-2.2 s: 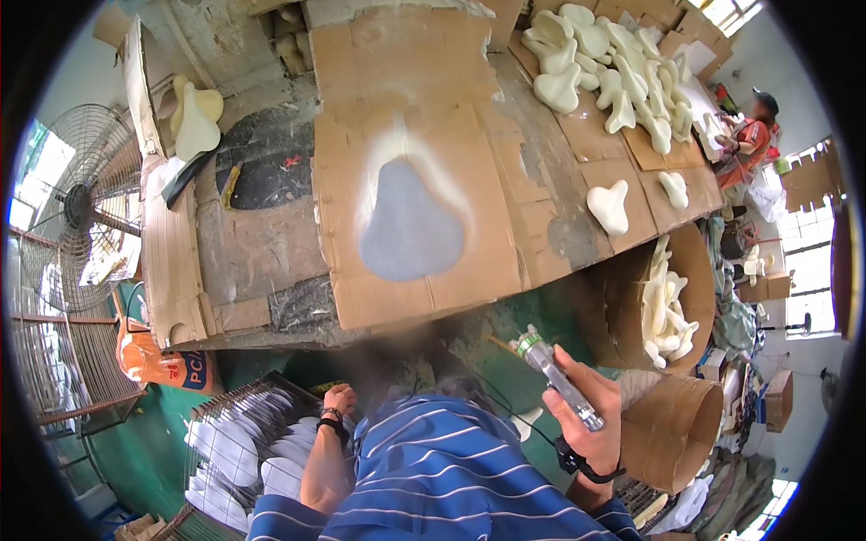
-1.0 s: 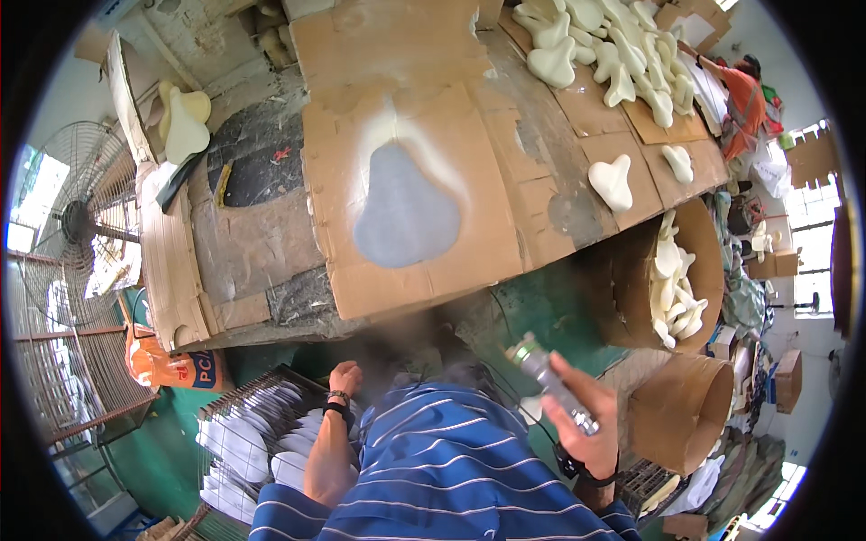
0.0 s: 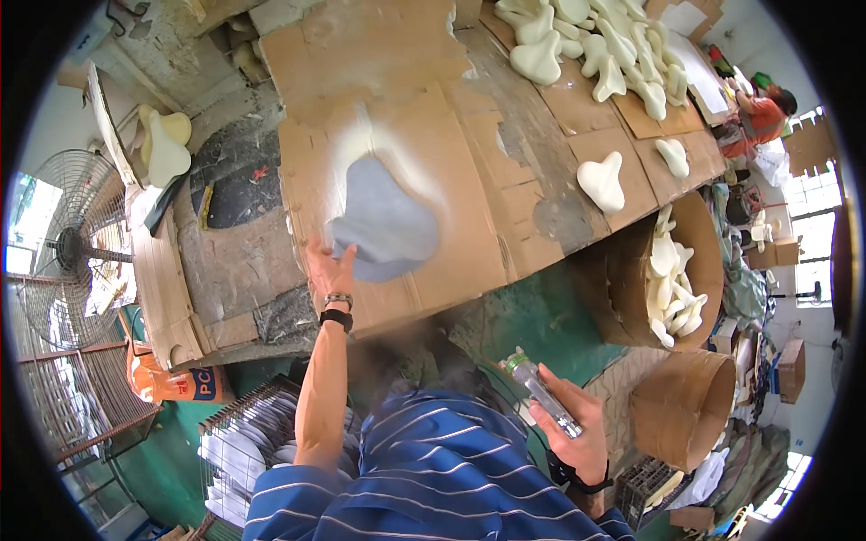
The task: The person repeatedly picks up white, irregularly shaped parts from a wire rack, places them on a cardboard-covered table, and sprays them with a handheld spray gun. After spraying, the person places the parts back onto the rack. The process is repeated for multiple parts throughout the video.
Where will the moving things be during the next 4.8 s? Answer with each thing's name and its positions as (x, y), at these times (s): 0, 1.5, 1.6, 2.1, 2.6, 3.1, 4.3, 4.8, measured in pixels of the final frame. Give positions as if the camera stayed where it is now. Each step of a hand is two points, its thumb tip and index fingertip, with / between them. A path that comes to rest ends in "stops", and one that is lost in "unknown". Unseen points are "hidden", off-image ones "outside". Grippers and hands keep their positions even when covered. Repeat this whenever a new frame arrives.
metal spray gun: (541, 394) (358, 458) (348, 465) (337, 476) (379, 442) (498, 404) (495, 391) (526, 385)
grey-white saddle cover: (383, 219) (181, 475) (181, 491) (233, 534) (232, 518) stops
left hand: (349, 250)/(328, 244) (189, 497)/(180, 491) (192, 517)/(185, 512) (256, 519)/(263, 519) (294, 396)/(293, 385) (333, 412)/(337, 409) (343, 400)/(344, 397) (346, 393)/(346, 389)
right hand: (533, 410)/(542, 367) (372, 471)/(342, 448) (361, 477)/(333, 454) (350, 486)/(322, 465) (389, 461)/(373, 428) (486, 423)/(491, 378) (501, 409)/(489, 358) (523, 398)/(525, 354)

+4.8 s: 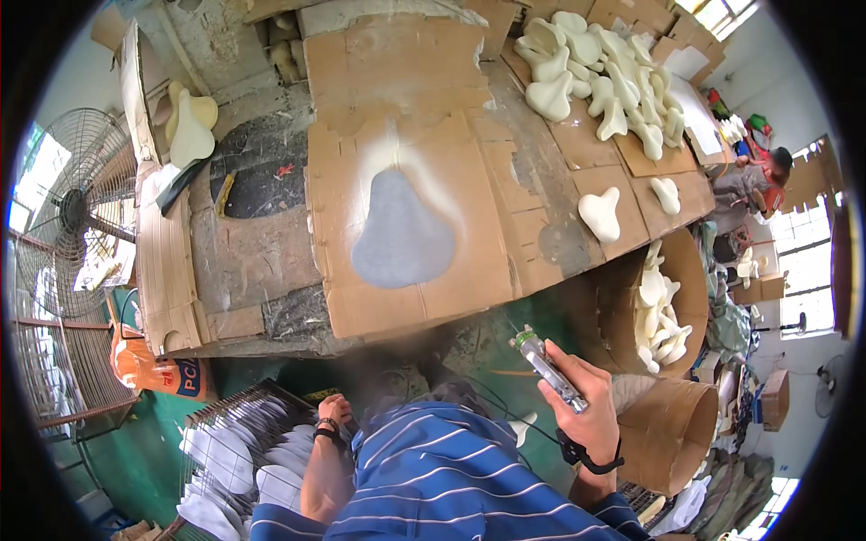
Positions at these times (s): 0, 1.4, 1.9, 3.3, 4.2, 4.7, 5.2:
metal spray gun: (548, 371) (546, 409) (547, 397) (399, 401) (367, 419) (358, 441) (386, 427)
grey-white saddle cover: (401, 235) (401, 235) (403, 231) (223, 492) outside (258, 539) (258, 539)
left hand: (342, 398)/(342, 394) (347, 358)/(348, 355) (368, 274)/(350, 265) (233, 506)/(216, 491) outside (280, 420)/(275, 409) (317, 401)/(315, 391)
right hand: (544, 384)/(549, 342) (546, 414)/(555, 373) (539, 411)/(547, 378) (410, 410)/(388, 387) (380, 431)/(357, 411) (366, 452)/(356, 431) (386, 439)/(381, 414)

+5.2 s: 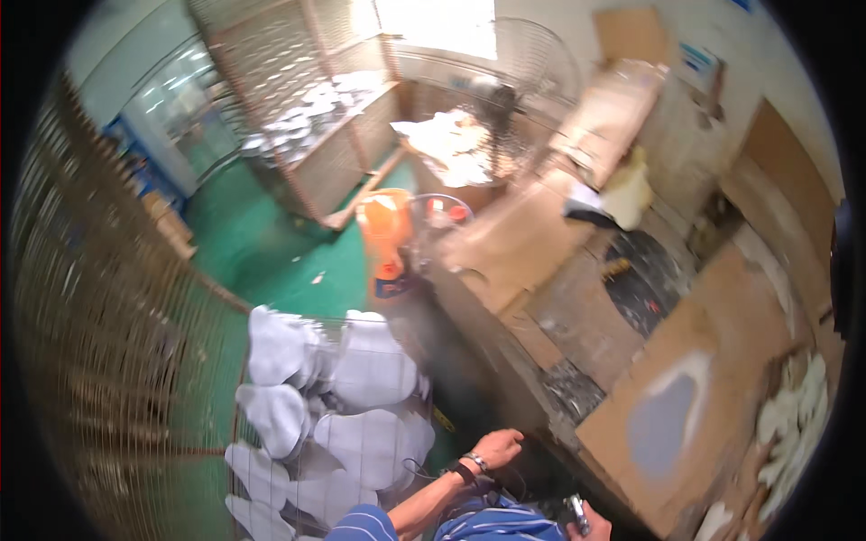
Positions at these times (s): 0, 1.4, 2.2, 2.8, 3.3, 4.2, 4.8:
metal spray gun: (578, 514) outside outside outside outside outside outside
left hand: (517, 446)/(519, 439) (463, 486)/(460, 475) (471, 467)/(465, 452) (452, 482)/(454, 482) (483, 462)/(481, 451) (551, 436)/(561, 428) (564, 427)/(572, 418)
right hand: (573, 521)/(581, 504) outside outside outside outside outside/(694, 539) outside

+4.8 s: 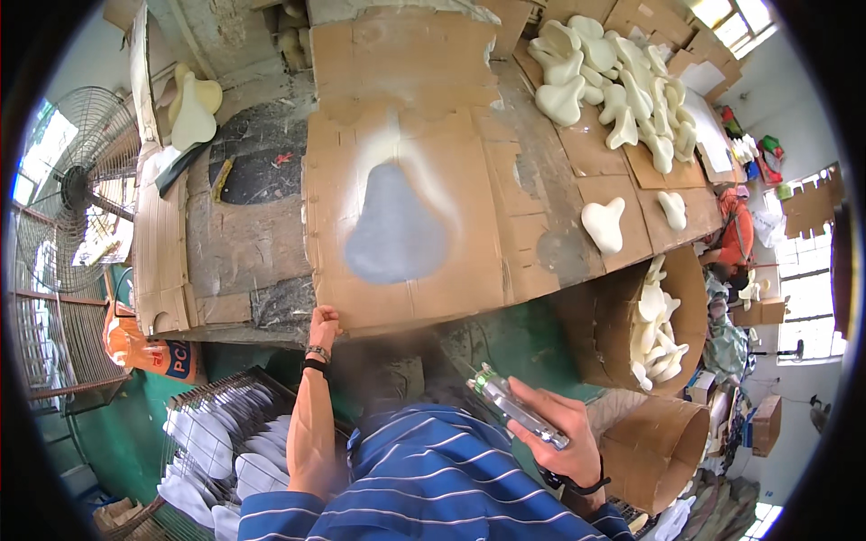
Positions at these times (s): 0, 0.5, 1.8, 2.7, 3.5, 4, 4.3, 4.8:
metal spray gun: (518, 408) (532, 357) (544, 393) (515, 403) (524, 390) (509, 233) (492, 200) (486, 209)
left hand: (334, 323)/(332, 309) (334, 325)/(331, 308) (332, 328)/(330, 308) (331, 327)/(329, 308) (334, 322)/(332, 306) (329, 337)/(328, 317) (317, 388)/(307, 373) (339, 371)/(334, 354)
right hand: (514, 424)/(515, 380) (522, 371)/(533, 328) (547, 406)/(546, 364) (523, 414)/(519, 372) (519, 403)/(526, 365) (504, 251)/(526, 214) (468, 227)/(473, 209) (441, 242)/(446, 240)

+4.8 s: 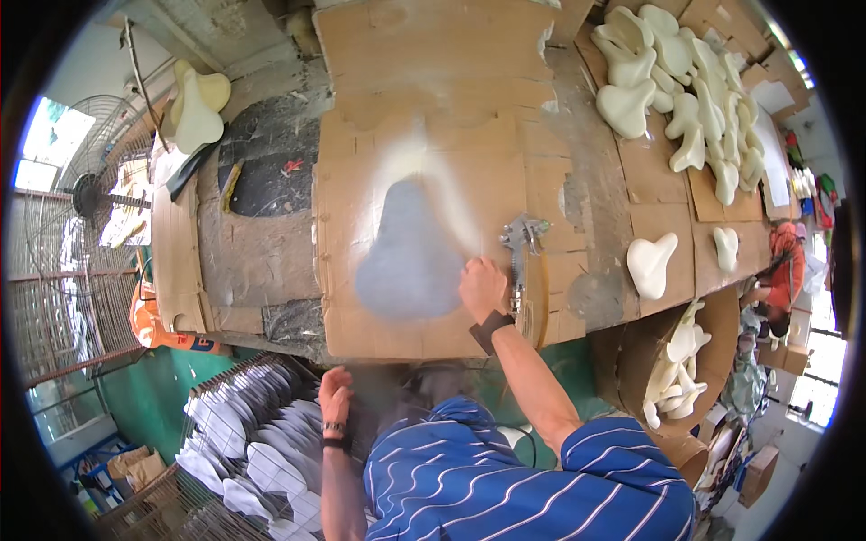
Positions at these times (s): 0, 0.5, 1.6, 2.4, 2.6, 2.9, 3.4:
grey-white saddle cover: (407, 257) (389, 252) (247, 412) (250, 505) (243, 540) (280, 531) (301, 527)
left hand: (345, 389)/(343, 371) (378, 354)/(375, 342) (266, 455)/(292, 426) (255, 534)/(244, 524) outside outside outside
right hand: (464, 272)/(470, 270) (421, 236)/(423, 234) (232, 418)/(223, 405) (232, 496)/(231, 490) (240, 502)/(240, 497) (241, 485)/(243, 477) (258, 466)/(260, 453)

